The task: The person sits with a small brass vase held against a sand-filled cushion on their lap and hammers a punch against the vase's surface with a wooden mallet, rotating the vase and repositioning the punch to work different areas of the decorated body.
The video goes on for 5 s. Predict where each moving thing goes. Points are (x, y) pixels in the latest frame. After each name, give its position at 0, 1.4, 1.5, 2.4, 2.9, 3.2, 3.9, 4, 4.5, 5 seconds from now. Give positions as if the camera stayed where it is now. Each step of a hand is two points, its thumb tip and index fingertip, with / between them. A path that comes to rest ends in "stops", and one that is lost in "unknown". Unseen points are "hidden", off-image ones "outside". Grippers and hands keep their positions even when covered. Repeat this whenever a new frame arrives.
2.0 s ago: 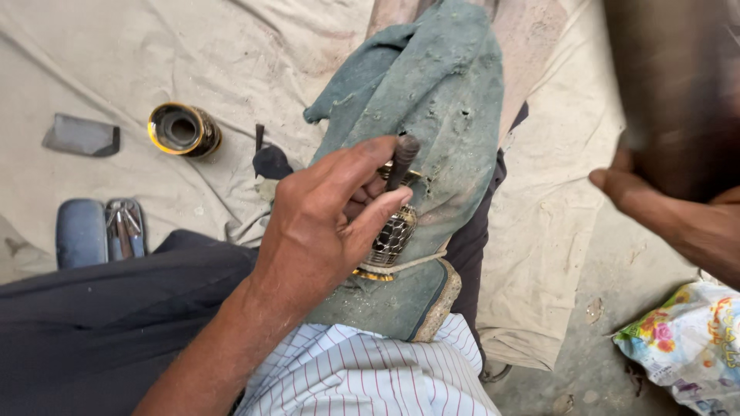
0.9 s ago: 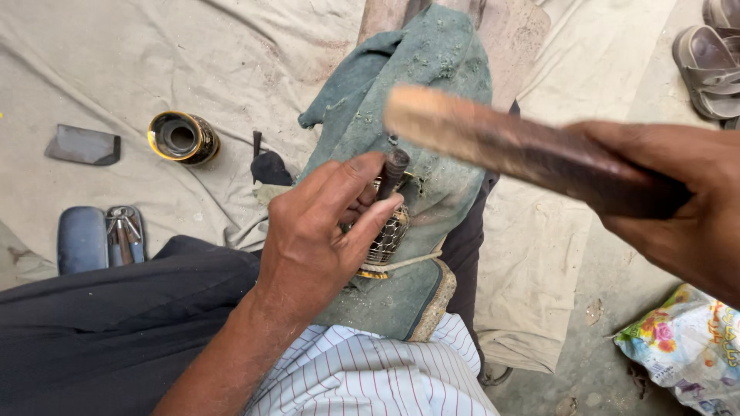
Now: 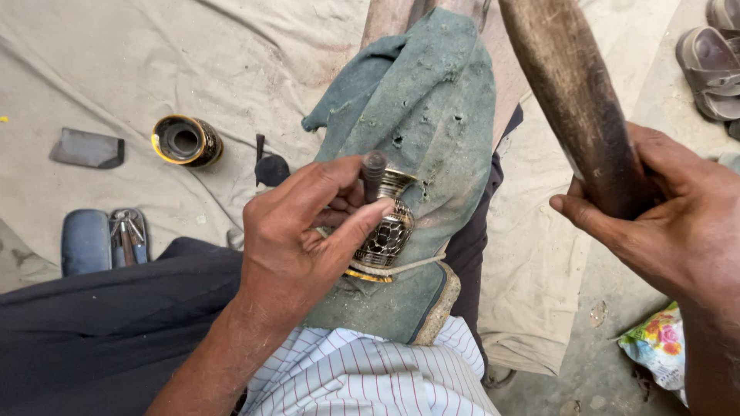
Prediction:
wooden mallet: (572, 98) (540, 186) (616, 106) (609, 105) (573, 121) (536, 149) (630, 98) (533, 170) (580, 105) (685, 68)
dark metal punch: (372, 181) (388, 199) (388, 195) (377, 182) (382, 184) stops
left hand: (385, 210)/(372, 164) (393, 225)/(382, 178) (393, 226)/(383, 179) (389, 212)/(374, 160) stops
right hand: (566, 202)/(592, 145) (588, 224)/(579, 160) (578, 214)/(587, 156) (579, 207)/(583, 147) (597, 202)/(588, 139) (600, 207)/(580, 134) (580, 206)/(594, 192) (582, 212)/(588, 156) (580, 192)/(590, 150) (577, 179)/(574, 108)

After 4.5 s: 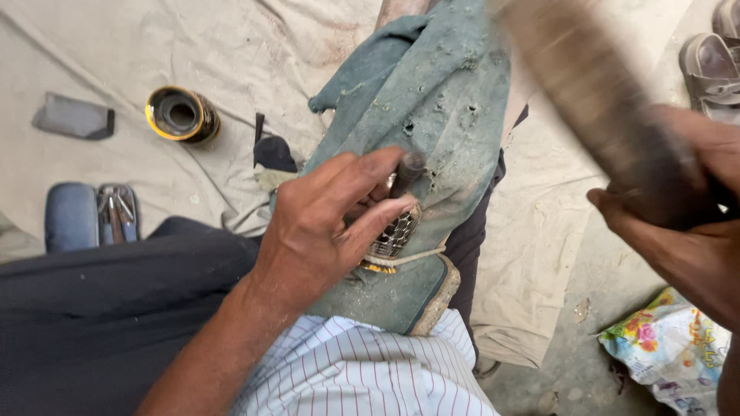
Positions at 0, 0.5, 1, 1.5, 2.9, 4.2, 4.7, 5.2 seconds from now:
wooden mallet: (601, 110) (710, 80) (590, 124) (667, 100) (457, 284) (451, 301) (491, 253) (574, 188)
dark metal punch: (405, 177) (403, 177) (402, 178) (402, 175) (453, 158) (413, 215) (351, 174) (353, 175)
small engraved black and brass vase: (395, 229) (395, 229) (395, 229) (395, 229) hidden (401, 270) (380, 215) (380, 215)
left hand: (408, 211)/(401, 153) (407, 206)/(399, 156) (406, 211)/(398, 153) (407, 210)/(399, 153) (449, 183)/(433, 167) (414, 222)/(417, 190) (371, 207)/(372, 174) (370, 205)/(357, 154)
right hand: (593, 197)/(607, 156) (591, 184)/(594, 112) (602, 207)/(604, 137) (593, 203)/(603, 141) (442, 259)/(471, 224) (436, 266)/(460, 236) (494, 242)/(498, 205) (515, 246)/(531, 196)

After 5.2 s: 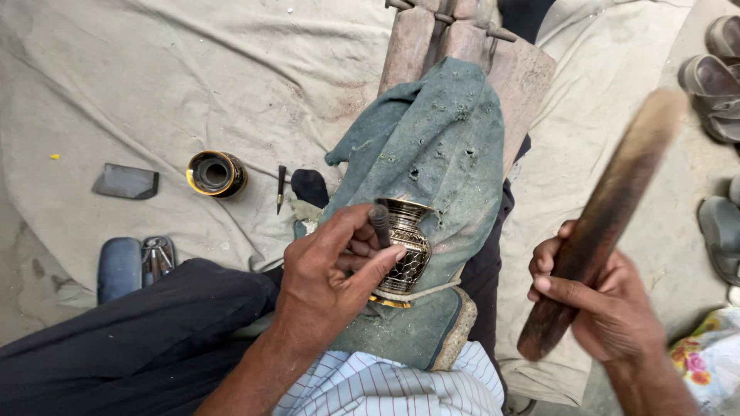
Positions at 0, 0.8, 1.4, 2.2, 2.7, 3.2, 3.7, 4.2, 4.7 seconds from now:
wooden mallet: (601, 225) (499, 194) (531, 122) (711, 165) (534, 188) (581, 172) (544, 242) (549, 245) (560, 249)
dark metal punch: (380, 228) (378, 240) (390, 235) (398, 244) (402, 247) (408, 253) (416, 260) (418, 260) (416, 267)
left hand: (397, 254)/(383, 209) (398, 255)/(379, 221) (408, 258)/(389, 222) (409, 264)/(389, 224) (412, 271)/(398, 231) (415, 281)/(406, 234) (417, 287)/(416, 242) (412, 286)/(421, 242) (405, 291)/(420, 246)
right hand: (546, 285)/(559, 234) (604, 207)/(549, 133) (606, 209)/(560, 146) (625, 204)/(639, 198) (638, 233)/(611, 202) (605, 249)/(600, 208) (598, 256)/(600, 225) (607, 279)/(604, 241) (614, 285)/(620, 244)

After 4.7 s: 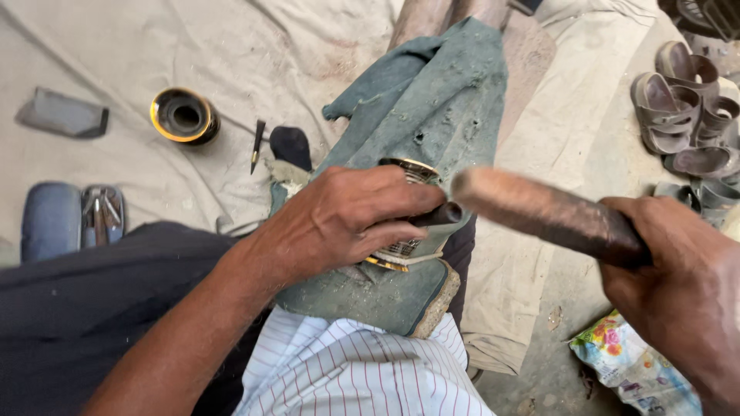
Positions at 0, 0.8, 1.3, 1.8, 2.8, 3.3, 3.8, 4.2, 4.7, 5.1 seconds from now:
wooden mallet: (549, 215) (535, 223) (670, 144) (640, 126) (551, 180) (645, 127) (552, 183) (550, 183) (550, 166) (663, 128)
dark metal punch: (435, 216) (431, 225) (432, 185) (438, 180) (446, 187) (446, 188) (446, 189) (449, 189) (446, 186) (445, 160)
left hand: (421, 240)/(441, 195) (413, 244)/(436, 213) (430, 219)/(435, 165) (438, 218)/(442, 166) (438, 219)/(447, 173) (438, 221)/(446, 177) (437, 217)/(447, 175) (439, 217)/(449, 173) (433, 220)/(446, 174) (444, 196)/(446, 149)
right hand: (594, 247)/(605, 211) (589, 231)/(593, 212) (575, 226)/(597, 198) (599, 198)/(620, 177) (596, 211)/(599, 181) (594, 204)/(604, 192) (594, 212)/(598, 187) (590, 208)/(595, 180) (597, 207)/(597, 175) (587, 213)/(602, 183)

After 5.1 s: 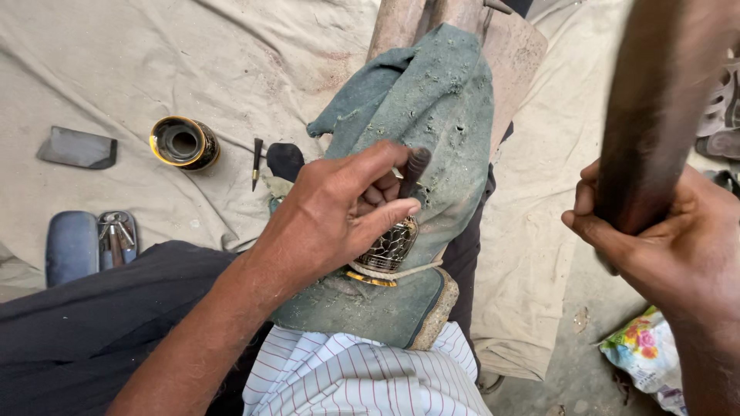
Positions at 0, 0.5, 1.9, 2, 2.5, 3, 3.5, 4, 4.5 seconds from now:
wooden mallet: (657, 121) (561, 156) (537, 154) (583, 110) (577, 126) (693, 104) (666, 79) (576, 62) (560, 39)
dark metal punch: (412, 174) (434, 182) (401, 186) (399, 182) (406, 186) (409, 186) (372, 169) (372, 171) (346, 176)
left hand: (413, 213)/(412, 162) (425, 218)/(433, 167) (401, 222)/(399, 166) (402, 223)/(399, 169) (404, 226)/(406, 174) (403, 225)/(408, 178) (383, 202)/(371, 157) (386, 205)/(372, 162) (381, 196)/(364, 163)
right hand: (580, 218)/(594, 186) (586, 212)/(591, 180) (603, 205)/(605, 161) (595, 186)/(608, 148) (589, 195)/(602, 171) (622, 196)/(645, 159) (599, 175)/(621, 143) (622, 142)/(607, 91) (577, 116)/(583, 54)

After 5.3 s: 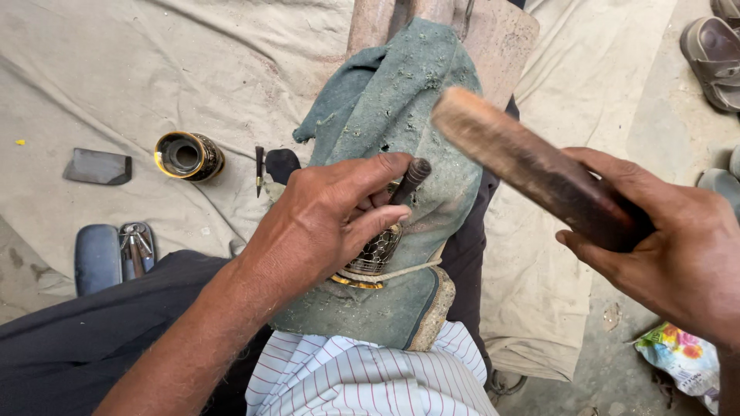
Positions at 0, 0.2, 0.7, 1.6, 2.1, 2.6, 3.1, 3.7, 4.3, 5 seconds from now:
wooden mallet: (541, 169) (540, 184) (593, 151) (539, 191) (615, 157) (613, 159) (605, 167) (649, 245) (575, 275) (589, 297)
dark metal punch: (409, 183) (413, 186) (412, 189) (411, 190) (407, 183) (406, 187) (359, 199) (390, 257) (392, 257) (400, 268)
left hand: (409, 219)/(410, 164) (408, 221)/(410, 167) (409, 221)/(416, 169) (403, 221)/(408, 175) (403, 218)/(406, 172) (402, 218)/(404, 173) (376, 239)/(366, 172) (380, 279)/(393, 243) (378, 279)/(402, 239) (378, 272)/(407, 251)
right hand: (566, 239)/(574, 158) (573, 239)/(565, 166) (575, 238)/(581, 186) (579, 238)/(578, 171) (572, 220)/(567, 162) (579, 225)/(596, 162) (551, 234)/(575, 193) (546, 320)/(569, 274) (554, 332)/(580, 310) (564, 331)/(587, 310)

